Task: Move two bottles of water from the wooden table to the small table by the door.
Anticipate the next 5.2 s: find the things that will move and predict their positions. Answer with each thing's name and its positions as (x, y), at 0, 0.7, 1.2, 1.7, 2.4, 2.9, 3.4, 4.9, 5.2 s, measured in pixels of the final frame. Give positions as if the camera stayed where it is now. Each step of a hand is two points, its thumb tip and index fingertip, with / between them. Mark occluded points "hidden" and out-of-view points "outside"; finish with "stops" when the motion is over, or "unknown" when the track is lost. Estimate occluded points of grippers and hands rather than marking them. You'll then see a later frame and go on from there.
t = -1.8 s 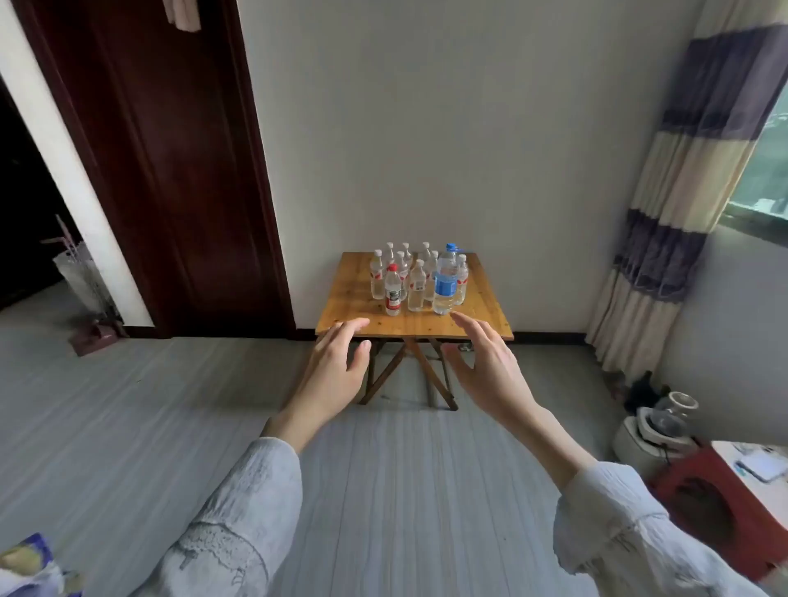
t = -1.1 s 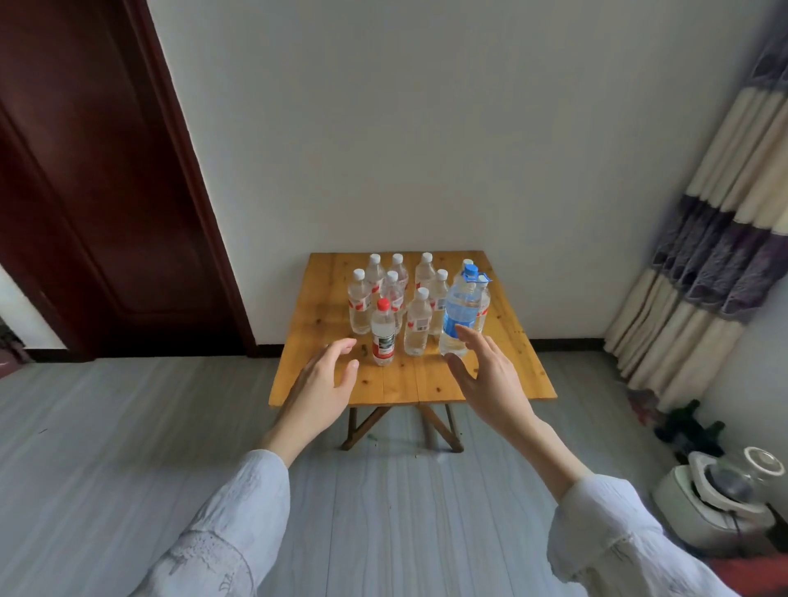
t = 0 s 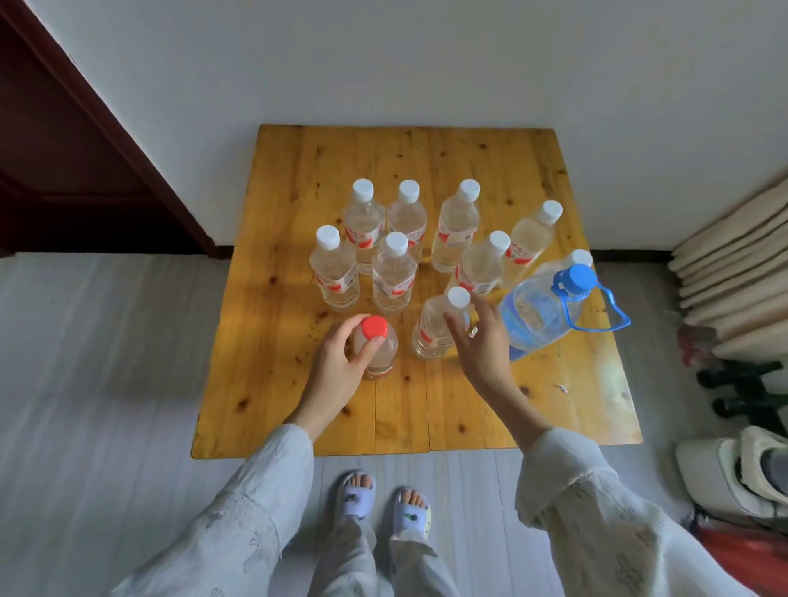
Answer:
red-capped water bottle: (377, 347) (394, 359) outside hidden hidden hidden hidden hidden hidden
white-capped water bottle: (440, 324) (460, 384) outside hidden hidden hidden hidden hidden hidden
left hand: (380, 336)/(371, 312) (415, 302)/(421, 288) outside unknown
right hand: (446, 311)/(465, 290) (488, 355)/(493, 344) outside unknown

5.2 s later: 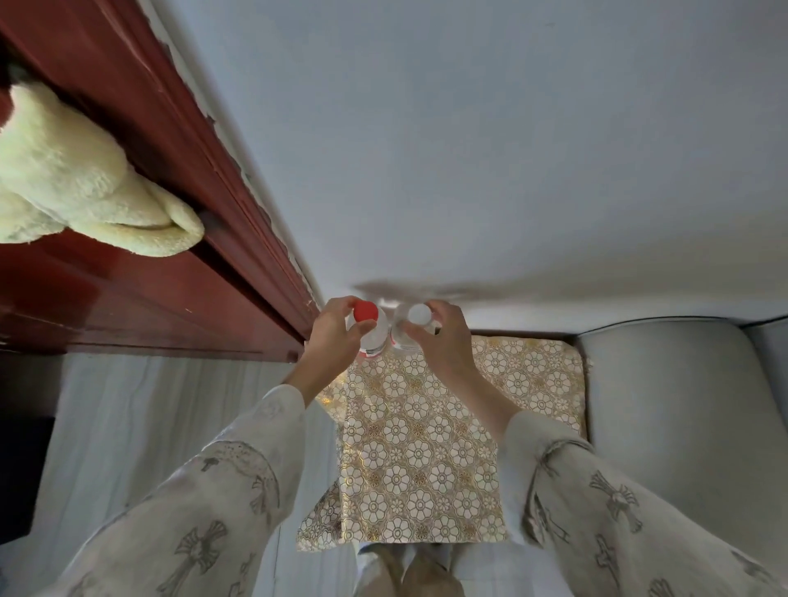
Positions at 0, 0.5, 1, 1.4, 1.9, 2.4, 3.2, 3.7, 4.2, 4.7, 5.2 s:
left hand: (373, 320)/(367, 306) (372, 317)/(344, 285) (269, 515)/(253, 467) unknown
right hand: (400, 321)/(418, 305) (398, 326)/(425, 295) (354, 490)/(353, 445) unknown

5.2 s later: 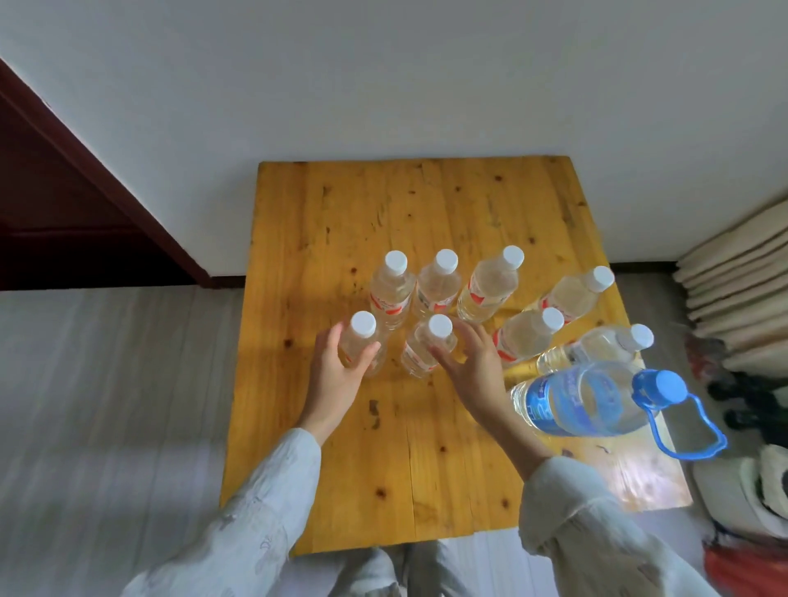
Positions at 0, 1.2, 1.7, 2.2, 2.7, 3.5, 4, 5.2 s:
white-capped water bottle: (362, 342) (472, 474) outside hidden hidden hidden hidden hidden
white-capped water bottle: (427, 346) (522, 511) outside hidden hidden hidden hidden hidden
left hand: (376, 342)/(347, 317) (512, 474)/(512, 443) outside unknown
right hand: (428, 343)/(444, 317) (561, 524)/(571, 497) outside unknown

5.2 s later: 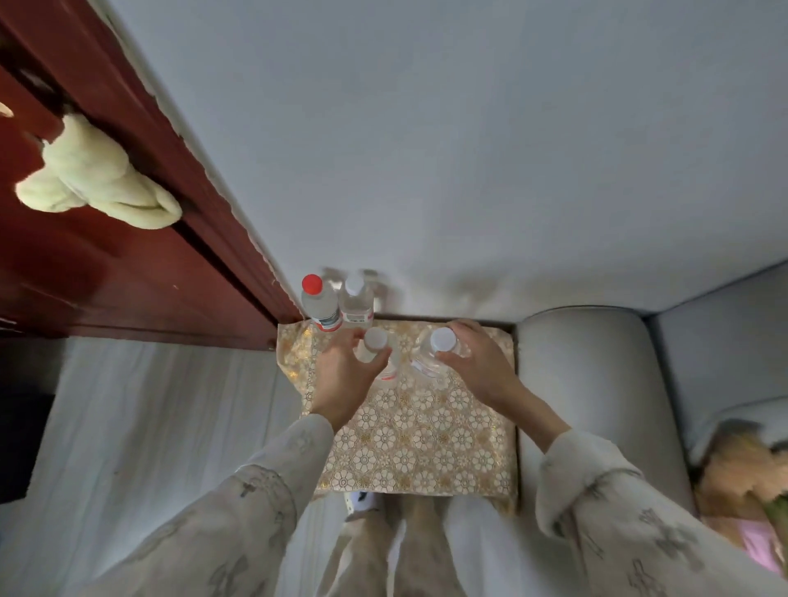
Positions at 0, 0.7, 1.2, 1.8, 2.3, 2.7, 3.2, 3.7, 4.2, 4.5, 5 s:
white-capped water bottle: (380, 353) (393, 299) stops
white-capped water bottle: (433, 354) (424, 312) (427, 304) stops
left hand: (389, 347)/(366, 329) (406, 289)/(386, 282) (407, 301)/(387, 284) (240, 479)/(228, 456) unknown
right hand: (434, 348)/(436, 326) (430, 309)/(426, 287) (427, 306)/(437, 276) (261, 434)/(264, 415) unknown

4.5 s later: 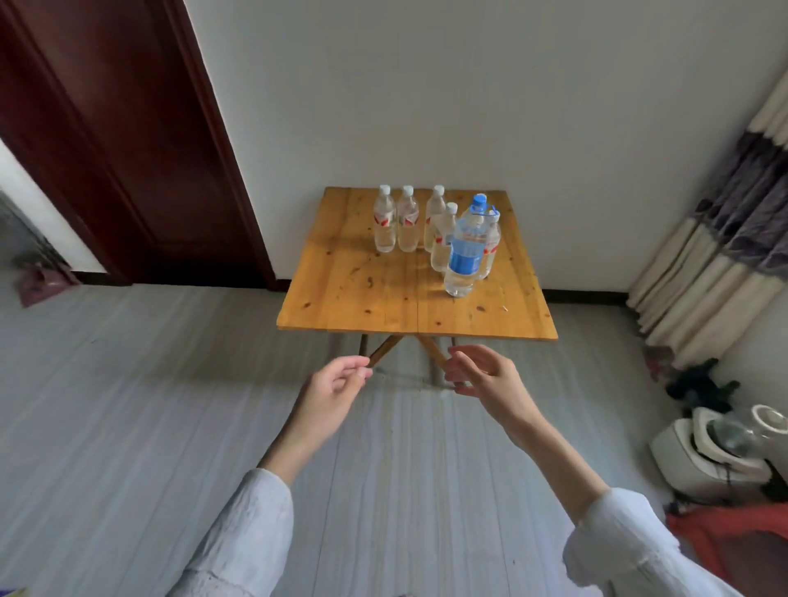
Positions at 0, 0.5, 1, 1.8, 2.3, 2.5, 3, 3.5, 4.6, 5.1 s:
white-capped water bottle: (384, 220) (384, 220) (384, 220) (384, 217) (373, 241) (387, 260) (448, 394) outside hidden hidden
white-capped water bottle: (408, 220) (408, 220) (408, 220) (405, 219) (400, 257) (406, 282) (462, 458) outside hidden hidden
left hand: (362, 368)/(372, 359) (351, 248)/(357, 246) (367, 195)/(368, 196) (387, 199)/(383, 193) (379, 222)/(381, 212) (391, 242)/(397, 234) (461, 384)/(476, 370) outside unknown
right hand: (455, 352)/(445, 349) (412, 236)/(408, 238) (410, 187)/(410, 188) (400, 199)/(407, 197) (400, 228)/(412, 231) (411, 255)/(423, 259) (477, 440)/(494, 447) unknown

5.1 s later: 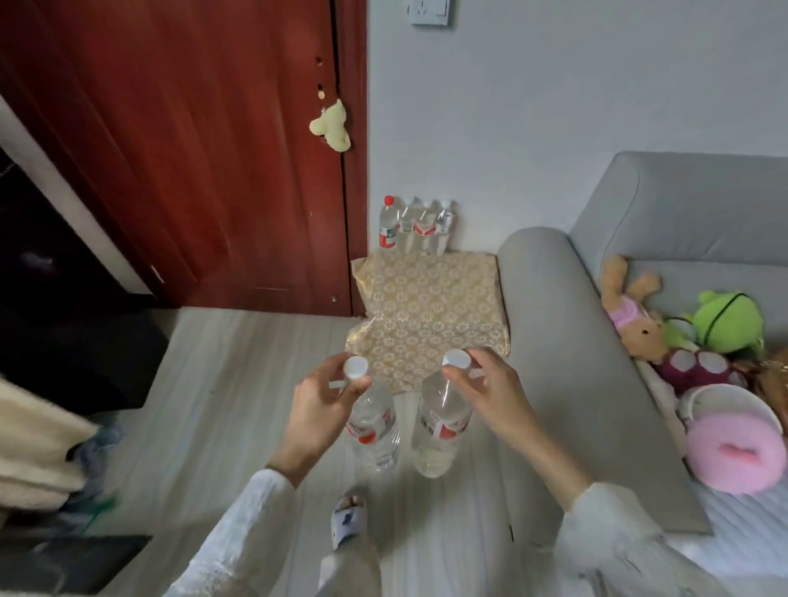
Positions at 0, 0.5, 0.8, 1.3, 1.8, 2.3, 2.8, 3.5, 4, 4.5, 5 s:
white-capped water bottle: (371, 417) (399, 243) (440, 206) (468, 198) (471, 199) (469, 203) (469, 193) hidden hidden hidden hidden
white-capped water bottle: (442, 416) (444, 240) (480, 208) (491, 201) (486, 201) (484, 203) (485, 192) hidden hidden hidden hidden
left hand: (367, 373)/(360, 359) (398, 230)/(389, 223) (440, 204)/(429, 199) (467, 204)/(459, 199) (472, 206)/(466, 201) (470, 206)/(461, 202) (454, 205)/(448, 208) (331, 385)/(327, 385) outside unknown
right hand: (442, 367)/(448, 358) (449, 229)/(461, 229) (478, 205)/(487, 207) (484, 208)/(490, 207) (480, 209)/(487, 206) (478, 210)/(483, 210) (469, 204)/(469, 208) (352, 331)/(349, 338) outside unknown

